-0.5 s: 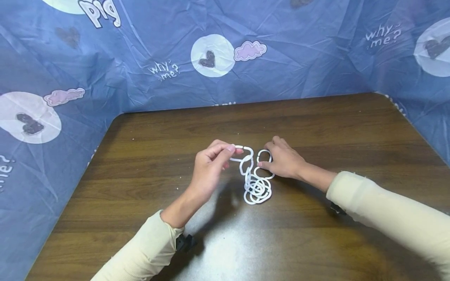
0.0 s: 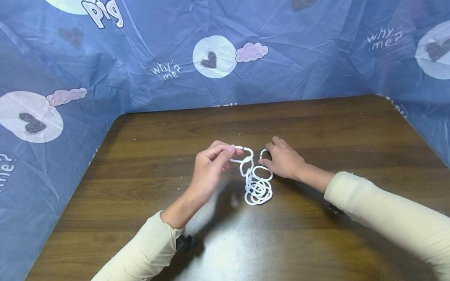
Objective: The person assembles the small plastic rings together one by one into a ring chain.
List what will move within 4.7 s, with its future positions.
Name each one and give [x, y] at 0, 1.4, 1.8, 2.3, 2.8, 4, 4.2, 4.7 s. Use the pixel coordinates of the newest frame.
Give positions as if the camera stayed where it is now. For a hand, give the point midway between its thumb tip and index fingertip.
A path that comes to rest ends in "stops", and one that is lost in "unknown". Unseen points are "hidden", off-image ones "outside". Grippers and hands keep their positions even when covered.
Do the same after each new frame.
white plastic C-ring: [266, 157] [278, 142] [273, 140] [261, 149] [264, 144] [253, 146] [248, 149] [246, 153]
left hand: [234, 149] [238, 148] [240, 148] [241, 151] [245, 156] [240, 150] [236, 147] [234, 147]
right hand: [259, 154] [268, 142] [264, 141] [253, 152] [255, 145] [251, 151] [256, 153] [266, 155]

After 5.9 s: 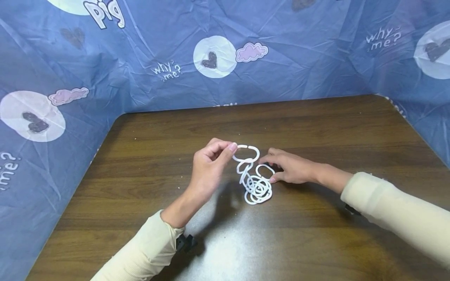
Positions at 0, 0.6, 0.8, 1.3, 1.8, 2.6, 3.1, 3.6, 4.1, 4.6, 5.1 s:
white plastic ring chain: [253, 183] [252, 183] [251, 182] [252, 183] [253, 183] [253, 183] [253, 183] [253, 183] [251, 180] [250, 178] [249, 161]
white plastic C-ring: [265, 172] [269, 161] [272, 150] [273, 134] [262, 142] [262, 136] [259, 136] [251, 143] [247, 139] [240, 129] [214, 126]
left hand: [234, 147] [235, 147] [235, 147] [237, 147] [239, 148] [242, 154] [240, 150] [244, 152] [235, 143] [228, 136] [207, 132]
right hand: [259, 172] [263, 161] [265, 153] [267, 137] [256, 145] [257, 140] [254, 138] [249, 146] [255, 159] [255, 188] [270, 161]

